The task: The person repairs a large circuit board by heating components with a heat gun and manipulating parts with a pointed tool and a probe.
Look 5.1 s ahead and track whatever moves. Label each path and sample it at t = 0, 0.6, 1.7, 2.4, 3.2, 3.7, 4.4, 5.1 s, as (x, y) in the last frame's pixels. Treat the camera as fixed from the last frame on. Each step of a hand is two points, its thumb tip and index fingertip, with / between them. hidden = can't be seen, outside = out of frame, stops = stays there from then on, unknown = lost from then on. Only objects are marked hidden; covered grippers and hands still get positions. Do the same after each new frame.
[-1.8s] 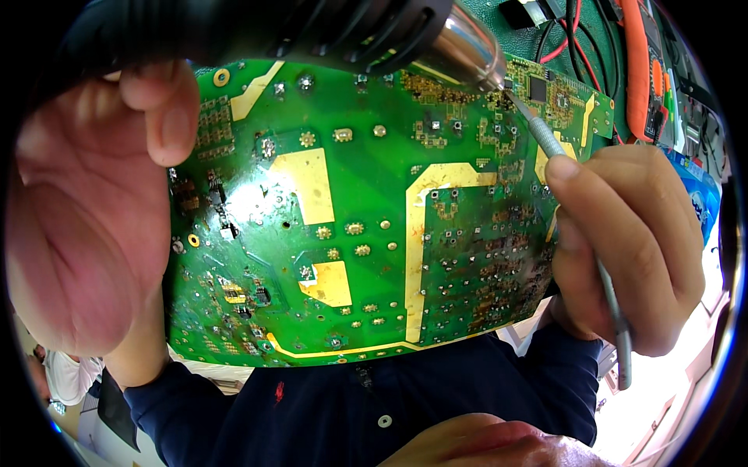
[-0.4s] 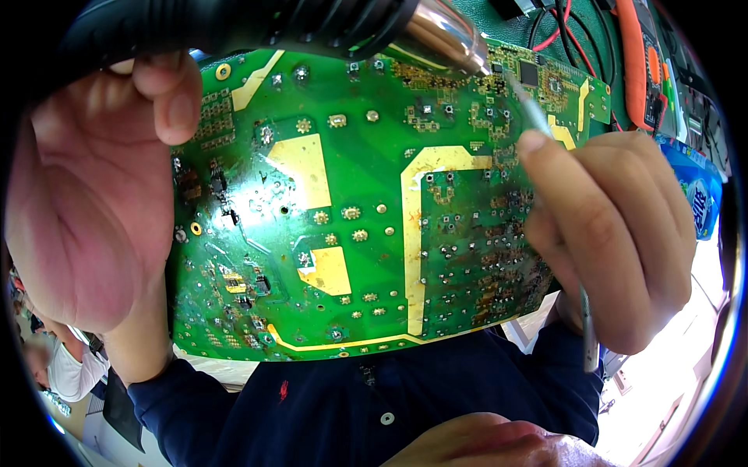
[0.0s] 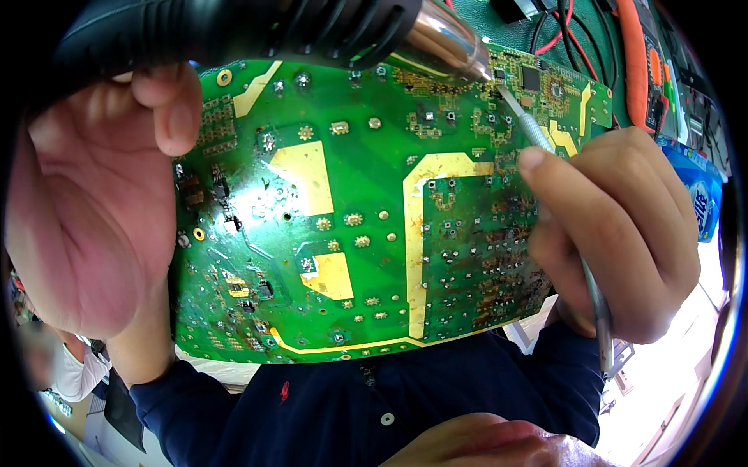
black heat gun with metal nozzle: hidden (245, 23) (188, 15) (201, 15) (220, 19) (222, 16) (218, 18) (215, 20)
silver craft knife: (563, 193) (661, 115) (627, 105) (627, 93) (613, 126) (621, 97) (623, 102) (636, 104)
right hand: (546, 204)/(539, 142) (658, 107)/(638, 64) (659, 106)/(614, 71) (655, 110)/(619, 62) (596, 143)/(579, 71) (624, 99)/(598, 54) (618, 102)/(600, 53) (612, 88)/(602, 49)

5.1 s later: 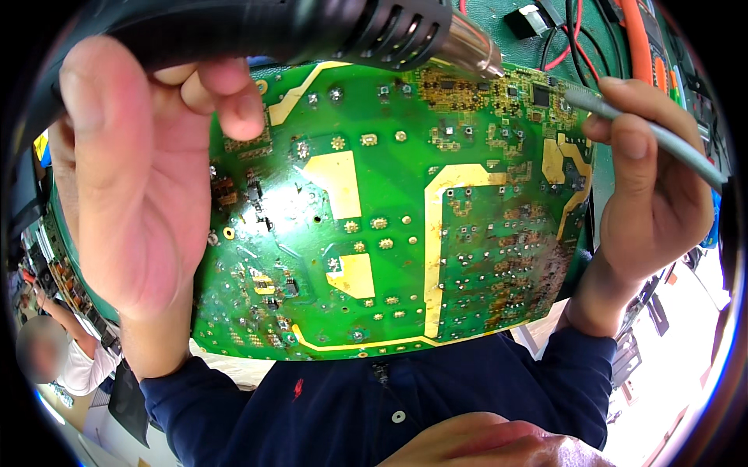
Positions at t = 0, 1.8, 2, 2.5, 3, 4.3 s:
black heat gun with metal nozzle: (269, 26) (252, 19) (255, 18) (264, 19) (267, 16) hidden
silver craft knife: (643, 128) (644, 112) (637, 118) (632, 149) (603, 215) (554, 193)
right hand: (622, 114)/(615, 75) (626, 99)/(612, 83) (623, 106)/(615, 94) (607, 130)/(623, 111) (583, 202)/(601, 157) (545, 200)/(533, 136)

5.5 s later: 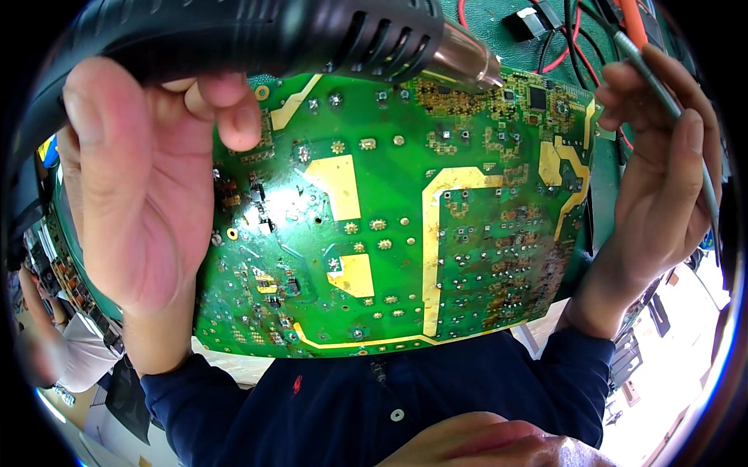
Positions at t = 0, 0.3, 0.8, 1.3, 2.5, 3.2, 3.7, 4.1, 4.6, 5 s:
black heat gun with metal nozzle: (263, 33) (235, 15) outside (100, 25) (128, 7) (266, 30) (394, 95) (226, 42) (349, 74) (477, 148)
silver craft knife: (672, 105) (696, 127) (684, 151) hidden hidden hidden hidden hidden hidden hidden
black multimeter probe: hidden (642, 198) (642, 198) (642, 198) (625, 182) (624, 158) (696, 236) hidden hidden hidden
left hand: (58, 119)/outside (61, 101)/outside (83, 65)/outside unknown

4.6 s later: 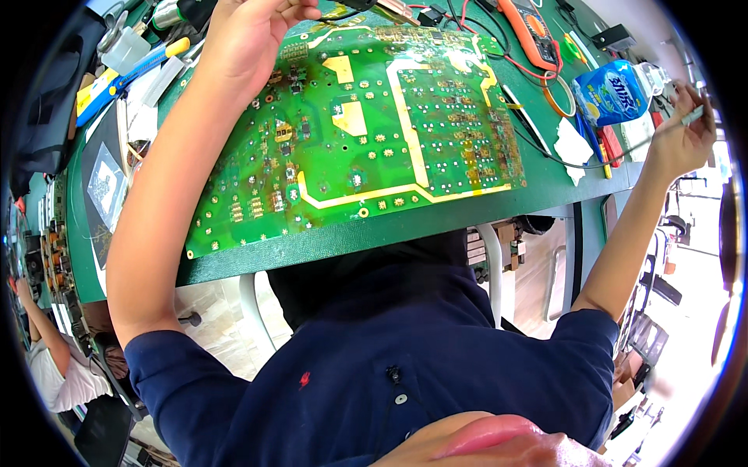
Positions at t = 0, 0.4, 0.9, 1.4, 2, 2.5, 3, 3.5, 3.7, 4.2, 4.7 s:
black heat gun with metal nozzle: (351, 4) (393, 12) (389, 13) (320, 5) (320, 14) (320, 17) (315, 18) (308, 24) (310, 22) (333, 16) (340, 16)
black multimeter probe: (694, 113) (604, 20) outside outside (454, 2) outside outside outside outside outside outside

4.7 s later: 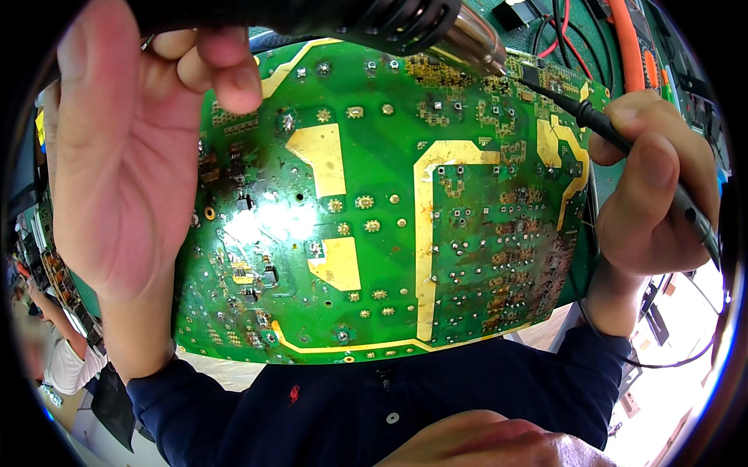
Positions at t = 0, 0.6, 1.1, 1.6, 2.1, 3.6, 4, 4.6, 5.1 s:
black heat gun with metal nozzle: (321, 16) (342, 19) (340, 23) (348, 31) (371, 23) (384, 31) (407, 25) (424, 22) (436, 21)
black multimeter probe: (625, 144) (623, 149) (619, 151) (625, 126) (621, 141) (586, 158) (580, 166) (571, 174) (549, 180)
right hand: (660, 146)/(629, 106) (656, 155)/(632, 109) (648, 157)/(629, 112) (658, 111)/(623, 91) (666, 144)/(632, 105) (615, 161)/(602, 118) (602, 172)/(599, 123) (586, 187)/(593, 130) (553, 191)/(573, 147)

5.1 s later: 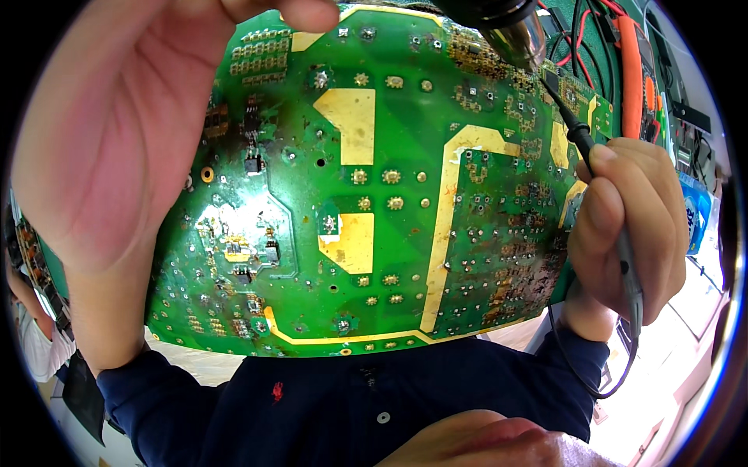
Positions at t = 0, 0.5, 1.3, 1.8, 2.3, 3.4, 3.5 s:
black heat gun with metal nozzle: (485, 12) outside outside outside outside outside outside
black multimeter probe: (597, 173) (663, 113) (653, 145) (657, 142) (655, 133) (655, 121) (655, 119)
right hand: (602, 183)/(618, 147) (691, 115)/(656, 89) (676, 157)/(651, 117) (688, 166)/(654, 118) (687, 158)/(652, 114) (688, 122)/(651, 98) (689, 118)/(651, 95)

